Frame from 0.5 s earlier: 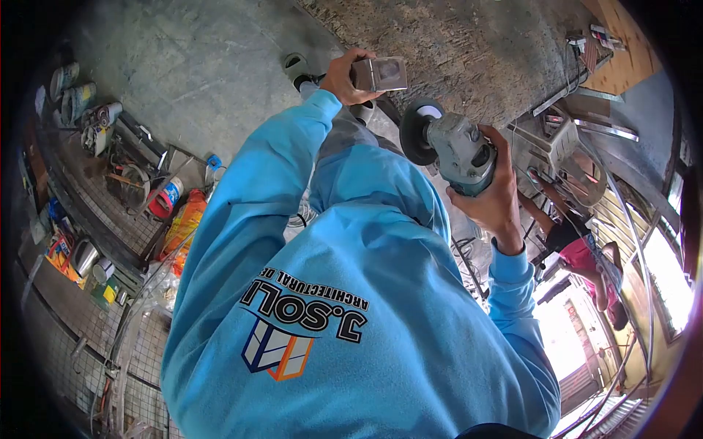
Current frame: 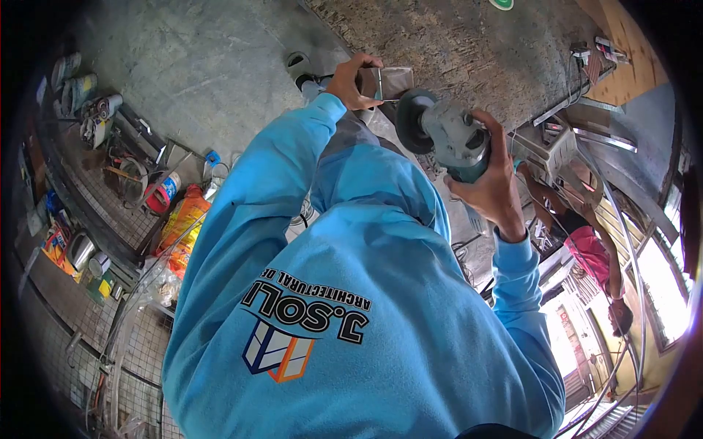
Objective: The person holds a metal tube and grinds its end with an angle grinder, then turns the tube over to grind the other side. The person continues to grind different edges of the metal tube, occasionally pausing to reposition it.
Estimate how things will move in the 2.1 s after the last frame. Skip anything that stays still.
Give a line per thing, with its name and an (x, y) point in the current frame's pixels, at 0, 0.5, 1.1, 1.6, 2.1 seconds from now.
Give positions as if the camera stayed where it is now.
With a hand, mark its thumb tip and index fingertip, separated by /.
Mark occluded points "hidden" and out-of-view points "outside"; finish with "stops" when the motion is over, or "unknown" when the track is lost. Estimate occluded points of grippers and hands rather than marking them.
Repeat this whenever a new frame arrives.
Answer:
square metal tube: (384, 83) (384, 82) (380, 81) (364, 74) (357, 73)
angle grinder: (448, 135) (444, 144) (449, 155) (438, 155) (437, 140)
left hand: (381, 100)/(376, 64) (384, 99)/(376, 63) (383, 96)/(376, 63) (369, 95)/(375, 63) (367, 93)/(375, 62)
right hand: (446, 174)/(473, 113) (449, 181)/(472, 120) (443, 196)/(476, 136) (433, 189)/(466, 134) (433, 176)/(463, 122)

